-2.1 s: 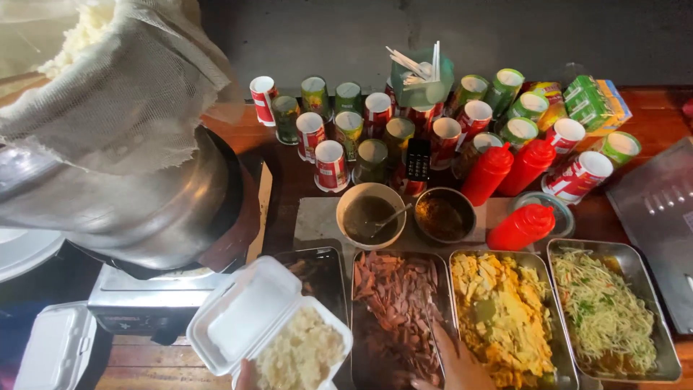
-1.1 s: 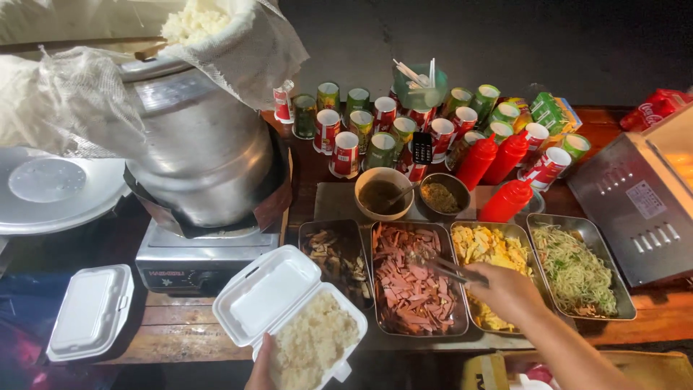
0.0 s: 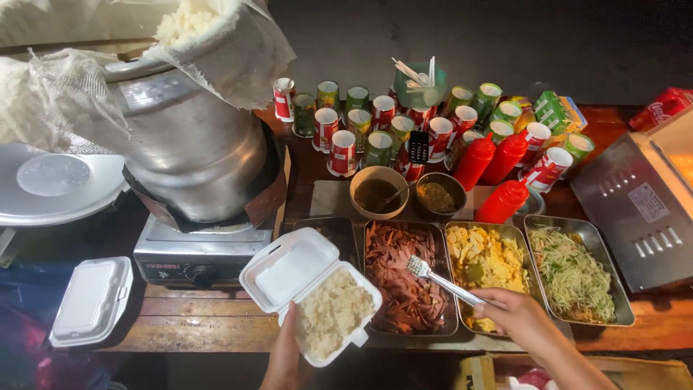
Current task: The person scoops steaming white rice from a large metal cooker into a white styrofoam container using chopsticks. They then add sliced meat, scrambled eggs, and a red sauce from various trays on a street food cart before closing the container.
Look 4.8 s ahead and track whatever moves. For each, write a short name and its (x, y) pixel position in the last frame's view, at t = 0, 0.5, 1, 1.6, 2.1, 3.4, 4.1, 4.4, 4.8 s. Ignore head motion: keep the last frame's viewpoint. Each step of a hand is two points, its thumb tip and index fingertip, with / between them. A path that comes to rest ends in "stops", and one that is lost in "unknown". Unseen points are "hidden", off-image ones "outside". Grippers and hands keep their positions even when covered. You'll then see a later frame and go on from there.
white styrofoam container with rice: (311, 294) (339, 279) (335, 283) (334, 285) (348, 288) (325, 285) (292, 307) (296, 307) (315, 295)
metal tongs: (449, 285) (454, 286) (426, 304) (447, 287) (414, 297) (399, 318) (448, 305) (457, 296) (409, 326)
portion of pink sausage slices: (417, 268) (368, 281) (352, 289) (356, 300) (366, 313) (342, 306) (310, 324) (313, 323) (332, 317)
left hand: (291, 303)/(317, 294) (313, 287)/(342, 278) (312, 290)/(343, 278) (308, 294)/(334, 285) (320, 298)/(348, 292) (301, 295)/(330, 284) (269, 319)/(296, 307) (271, 320)/(298, 308) (288, 307)/(320, 288)
right hand: (478, 310)/(471, 293) (481, 312)/(466, 292) (467, 320)/(451, 299) (473, 311)/(458, 289) (452, 318)/(436, 297) (437, 342)/(419, 320) (470, 323)/(464, 304) (480, 320)/(473, 304) (447, 346)/(433, 326)

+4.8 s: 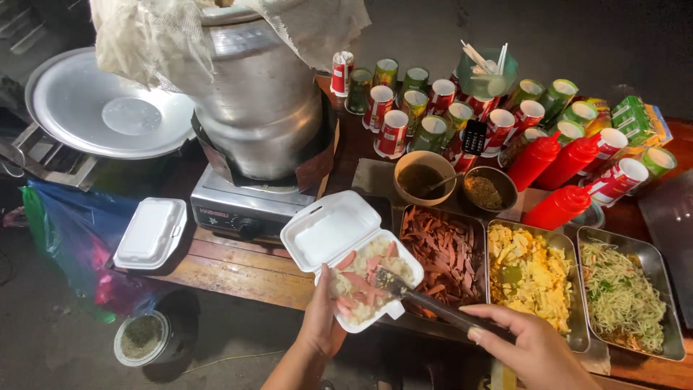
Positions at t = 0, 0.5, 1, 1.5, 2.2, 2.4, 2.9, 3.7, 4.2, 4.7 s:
white styrofoam container with rice: (351, 260) (354, 256) (371, 263) (333, 278) (273, 300) (254, 307) (287, 280) (270, 293) stops
metal tongs: (439, 307) (458, 278) (434, 288) (517, 267) (395, 250) (401, 243) (372, 277) (410, 237) (393, 240) (404, 246)
portion of pink sausage slices: (364, 284) (365, 281) (380, 293) (344, 304) (287, 322) (269, 328) (297, 308) (285, 314) stops
portion of browned meat strips: hidden hidden hidden hidden hidden (367, 233) (312, 272) (294, 283) stops
left hand: (324, 265)/(355, 255) (325, 262)/(357, 256) (340, 266)/(371, 265) (309, 285)/(340, 286) unknown
right hand: (476, 333)/(463, 312) (484, 299)/(471, 282) (471, 308)/(456, 279) (540, 302)/(532, 273) (413, 261)/(409, 257) (420, 258)/(413, 250) (405, 291)/(393, 277) (427, 246)/(422, 242) (419, 251)/(414, 245) (431, 258)/(424, 251)

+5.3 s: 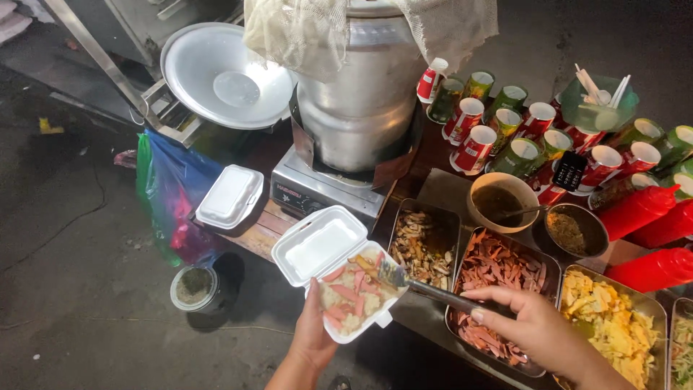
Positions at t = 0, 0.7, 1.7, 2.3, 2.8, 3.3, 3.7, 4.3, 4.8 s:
white styrofoam container with rice: (338, 273) (334, 276) (352, 266) (347, 260) (311, 272) (310, 272) (318, 265) (326, 261) (322, 257)
metal tongs: (435, 292) (456, 269) (433, 290) (420, 297) (462, 264) (466, 263) (432, 288) (440, 298) (428, 295)
portion of pink sausage slices: (349, 294) (343, 297) (360, 293) (355, 292) (322, 296) (323, 295) (333, 288) (339, 285) (338, 277)
portion of browned meat strips: (368, 270) (368, 280) (377, 277) (361, 273) (337, 276) (336, 277) (346, 265) (349, 269) (348, 261)
left hand: (314, 278)/(342, 271) (309, 283)/(337, 273) (327, 272)/(358, 267) (318, 267)/(354, 265) (284, 280)/(316, 270) (283, 281)/(315, 273) (294, 272)/(328, 262) (297, 268)/(329, 257) (298, 266)/(327, 251)
right hand: (475, 313)/(460, 298) (476, 288)/(475, 272) (467, 311)/(451, 296) (454, 320)/(440, 297) (481, 282)/(479, 274) (491, 286)/(486, 273) (473, 318)/(460, 293) (471, 325)/(463, 311) (456, 325)/(449, 309)

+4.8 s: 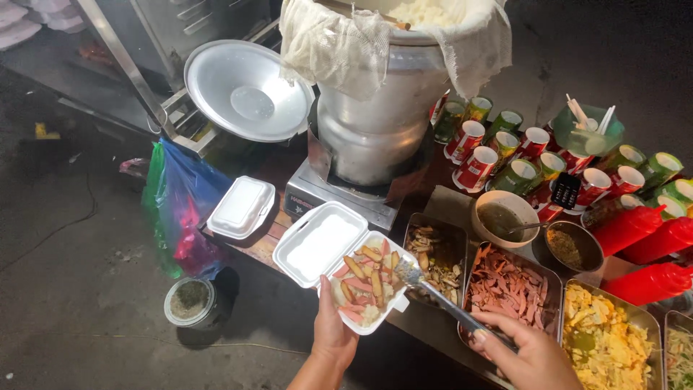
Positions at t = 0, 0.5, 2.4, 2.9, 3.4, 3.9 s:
white styrofoam container with rice: (344, 266) (350, 262) hidden (465, 250) (469, 256) (467, 250)
red squeeze bottle: (649, 284) (649, 284) (684, 248) (560, 233) (610, 221) (589, 248)
portion of pink sausage slices: (360, 287) (362, 286) hidden (472, 294) (470, 295) hidden
portion of browned meat strips: (369, 271) (373, 274) hidden hidden (490, 279) hidden
right hand: (479, 334)/(469, 318) (472, 348)/(464, 323) (667, 262)/(667, 245) (540, 253)/(539, 241) (561, 242)/(570, 223) (569, 261)/(584, 242)

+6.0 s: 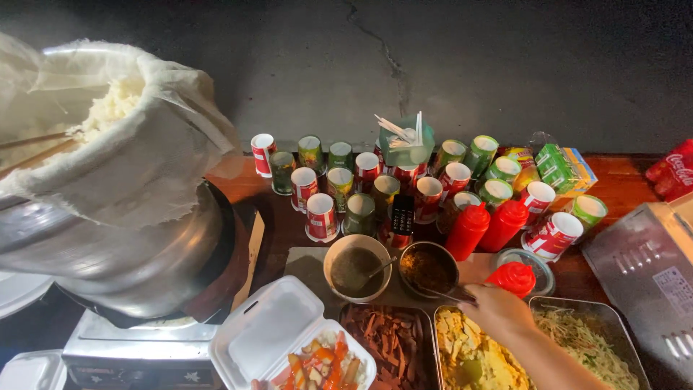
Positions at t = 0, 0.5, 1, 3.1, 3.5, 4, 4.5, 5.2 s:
white styrofoam container with rice: hidden (318, 324) (342, 311) hidden (291, 378) outside outside outside
metal tongs: (446, 295) (463, 288) (476, 274) outside outside outside outside outside
portion of fried shallots: hidden (420, 269) (359, 325) hidden outside outside outside outside
right hand: (464, 304)/(464, 296) (479, 303)/(475, 299) (488, 290)/(482, 282) outside outside outside outside outside

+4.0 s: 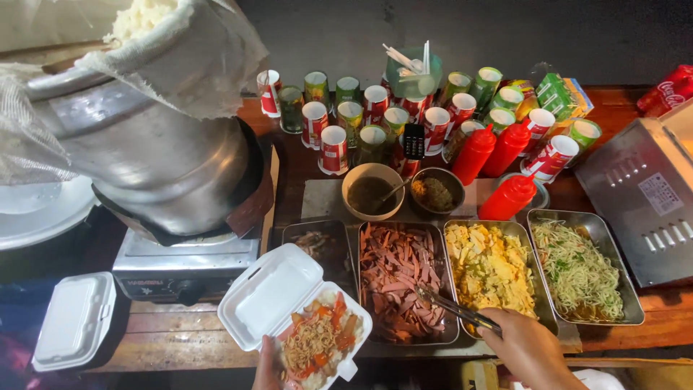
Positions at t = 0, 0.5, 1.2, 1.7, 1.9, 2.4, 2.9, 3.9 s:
white styrofoam container with rice: (295, 317) (304, 316) (218, 370) (193, 384) (183, 384) (212, 349) (205, 356) (188, 382)
metal tongs: (458, 310) (436, 315) (411, 303) (366, 290) (361, 288) (293, 372) outside (364, 297)
portion of fried shallots: (311, 341) (317, 337) outside outside outside (235, 355) (229, 364) (213, 388)
left hand: (265, 328)/(308, 313) (270, 331)/(312, 311) outside/(239, 356) outside/(211, 379) outside/(198, 363) (179, 375)/(223, 341) (169, 388)/(215, 353) outside/(202, 373)
right hand: (482, 328)/(481, 314) (468, 338)/(459, 320) (432, 325)/(429, 307) (384, 301)/(381, 295) (386, 306)/(382, 292) (331, 388)/(317, 359) outside/(314, 367) (390, 312)/(384, 301)

